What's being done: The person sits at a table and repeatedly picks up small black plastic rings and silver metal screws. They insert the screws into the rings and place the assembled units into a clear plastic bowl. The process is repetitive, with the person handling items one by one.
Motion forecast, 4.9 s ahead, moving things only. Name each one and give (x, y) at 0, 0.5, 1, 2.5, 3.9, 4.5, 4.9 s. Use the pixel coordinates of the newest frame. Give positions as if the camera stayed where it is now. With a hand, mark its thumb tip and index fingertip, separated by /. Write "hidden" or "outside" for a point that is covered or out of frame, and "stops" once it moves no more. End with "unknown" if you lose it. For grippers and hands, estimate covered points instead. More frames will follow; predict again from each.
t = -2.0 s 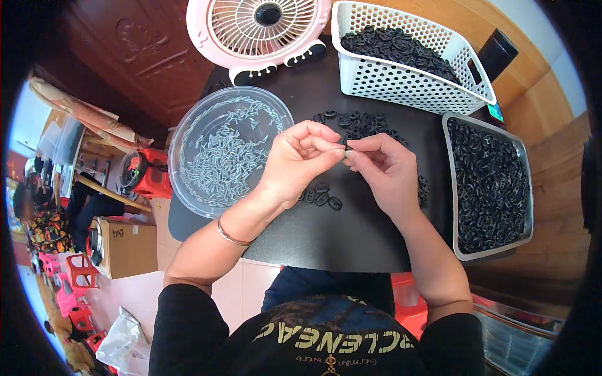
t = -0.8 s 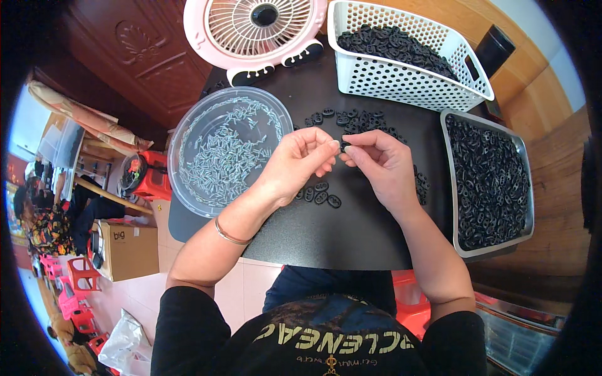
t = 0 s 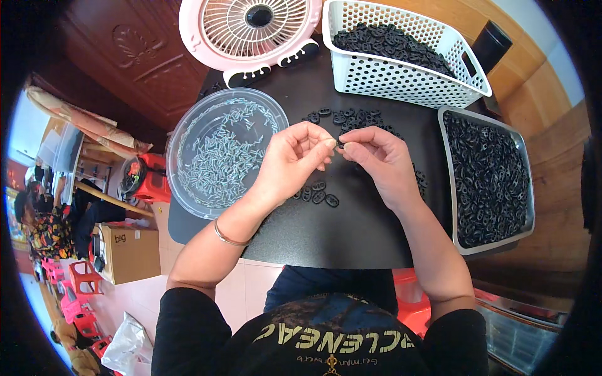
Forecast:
small silver metal screw: (336, 144) (338, 144) (339, 146) (335, 143) (344, 156) (346, 147) (346, 148)
left hand: (333, 144)/(332, 145) (334, 144)/(332, 145) (336, 147)/(334, 150) (330, 140)/(333, 150) (340, 157)/(346, 144) (333, 147)/(336, 144) (333, 147)/(338, 144)

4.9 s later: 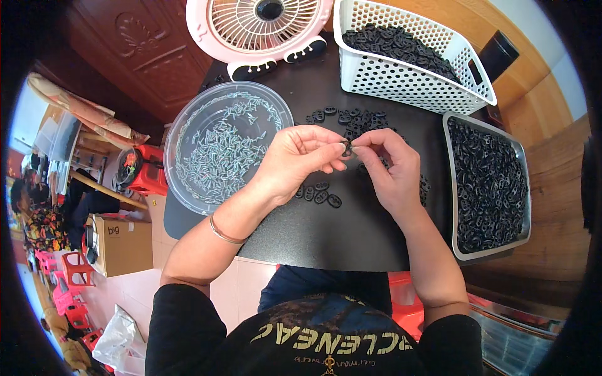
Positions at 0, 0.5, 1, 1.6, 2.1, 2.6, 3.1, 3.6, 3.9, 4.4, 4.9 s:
black oval plastic ring: (347, 149) (346, 146) (316, 130) (339, 140) (343, 144) stops
left hand: (339, 147)/(344, 144) (341, 149)/(340, 143) (317, 129)/(320, 127) (333, 140)/(335, 135) (337, 144)/(339, 139) stops
right hand: (360, 149)/(360, 143) (357, 148)/(356, 147) (393, 123)/(391, 122) (365, 142)/(361, 133) (361, 148)/(358, 136) (359, 148)/(359, 132) (356, 148)/(357, 139) (360, 148)/(359, 136) (360, 149)/(361, 140) (352, 151)/(352, 148) (358, 150)/(359, 139)

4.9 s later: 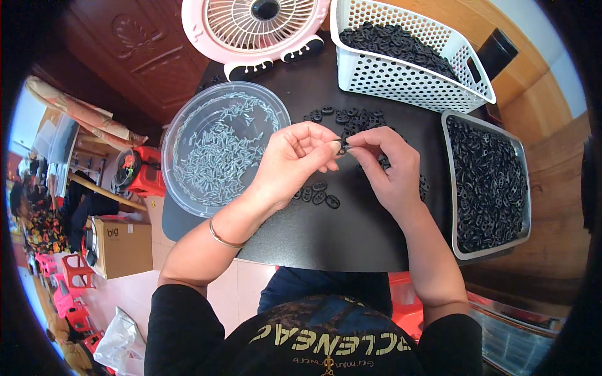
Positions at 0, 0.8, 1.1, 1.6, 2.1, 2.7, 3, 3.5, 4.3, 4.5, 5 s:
black oval plastic ring: (340, 147) (339, 142) (343, 141) (368, 130) (384, 120) hidden hidden hidden (358, 149) (364, 145) (357, 148)
black oval plastic ring: (361, 171) (361, 171) (361, 171) (361, 171) (358, 174) (341, 146) (345, 149) (344, 139) (340, 145) (338, 146) (345, 144)
left hand: (335, 147)/(337, 143) (333, 146)/(335, 137) (335, 146)/(336, 139) (340, 157)/(344, 144) (346, 180)/(359, 167) (335, 147)/(332, 143) (331, 141)/(330, 138) (336, 141)/(333, 133) (333, 142)/(336, 136) (335, 145)/(341, 133) (336, 147)/(339, 134)
right hand: (356, 150)/(356, 139) (360, 143)/(356, 136) (355, 150)/(353, 139) (375, 132)/(375, 123) (391, 120)/(385, 109) (357, 144)/(353, 138) (353, 151)/(351, 143) (355, 146)/(349, 138) (366, 151)/(361, 137) (365, 149)/(362, 133) (361, 154)/(358, 140)

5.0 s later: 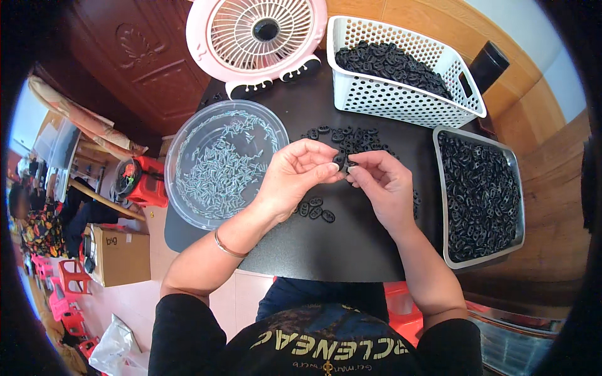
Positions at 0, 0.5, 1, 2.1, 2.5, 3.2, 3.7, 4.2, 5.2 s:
black oval plastic ring: (351, 165) (350, 169) (347, 167) (346, 168) (345, 166) (345, 177) (344, 167) hidden hidden
black oval plastic ring: (340, 163) (343, 168) (340, 165) (343, 165) (343, 163) (344, 175) (343, 166) hidden hidden
left hand: (332, 165)/(334, 153) (337, 173)/(341, 159) (334, 170)/(334, 155) (335, 171)/(335, 162) (333, 169)/(336, 160) (334, 174)/(327, 162) (330, 166)/(327, 155) (238, 133)/(242, 128) (245, 153)/(249, 147)
right hand: (355, 171)/(353, 158) (353, 172)/(351, 160) (352, 171)/(351, 162) (352, 171)/(355, 165) (345, 176)/(348, 159) (338, 188)/(343, 166) (338, 175)/(342, 154) (389, 67)/(413, 40) (377, 158)/(378, 142)

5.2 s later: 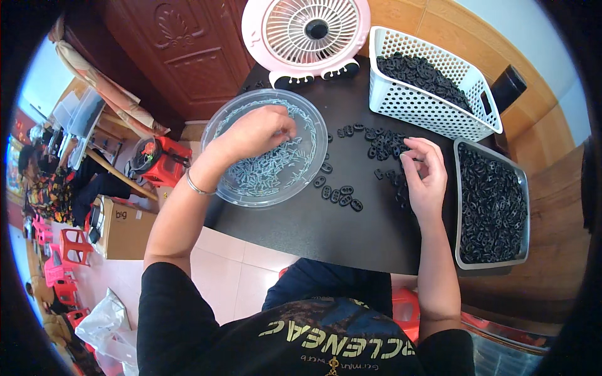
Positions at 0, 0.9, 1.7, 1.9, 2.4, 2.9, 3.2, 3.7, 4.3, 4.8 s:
black oval plastic ring: (379, 174) (379, 173) (388, 156) (395, 152) (394, 152) (397, 152) (397, 154) (392, 153) (383, 158) (381, 158)
small silver metal screw: hidden hidden (370, 149) (370, 151) (374, 155) stops
left hand: (285, 138)/(289, 133) (302, 125)/(301, 121) (366, 148)/(372, 146) (366, 149)/(371, 147) (368, 152)/(374, 151) (371, 157)/(373, 156) (371, 160)/(372, 154) (368, 156)/(368, 144) stops
right hand: (405, 157)/(408, 143) (383, 175)/(386, 167) (394, 156)/(389, 153) (401, 151)/(397, 148) (395, 155)/(391, 146) (397, 153)/(387, 148) (397, 155)/(386, 151) (391, 157)/(384, 147) (386, 163)/(387, 145) (384, 165)/(387, 157)

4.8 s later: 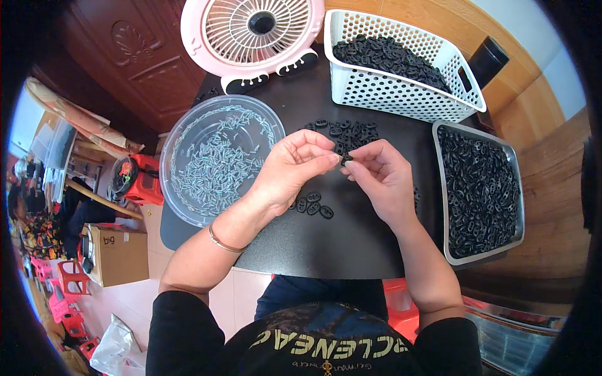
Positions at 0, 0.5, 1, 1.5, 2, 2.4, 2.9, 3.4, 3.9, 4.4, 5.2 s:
black oval plastic ring: (346, 160) (347, 156) (345, 157) (342, 158) (364, 144) (377, 136) (366, 143) (364, 151) (352, 154) stops
black oval plastic ring: hidden hidden hidden hidden hidden (339, 164) (335, 159) (334, 151) (339, 150) (344, 150) (346, 153)
left hand: (332, 157)/(330, 145) (337, 158)/(331, 141) (336, 154)/(335, 157) (335, 153)/(333, 157) (330, 150)/(333, 134) (331, 171)/(339, 158) (332, 163)/(333, 157) (332, 150)/(336, 139) (335, 155)/(339, 139) (337, 158)/(341, 143) (339, 161)/(342, 146)
right hand: (352, 165)/(354, 156) (351, 163)/(352, 156) (350, 163)/(353, 154) (349, 168)/(354, 164) (369, 148)/(369, 135) (378, 140)/(379, 128) (371, 144)/(368, 138) (369, 151)/(367, 145) (358, 159)/(359, 151) stops

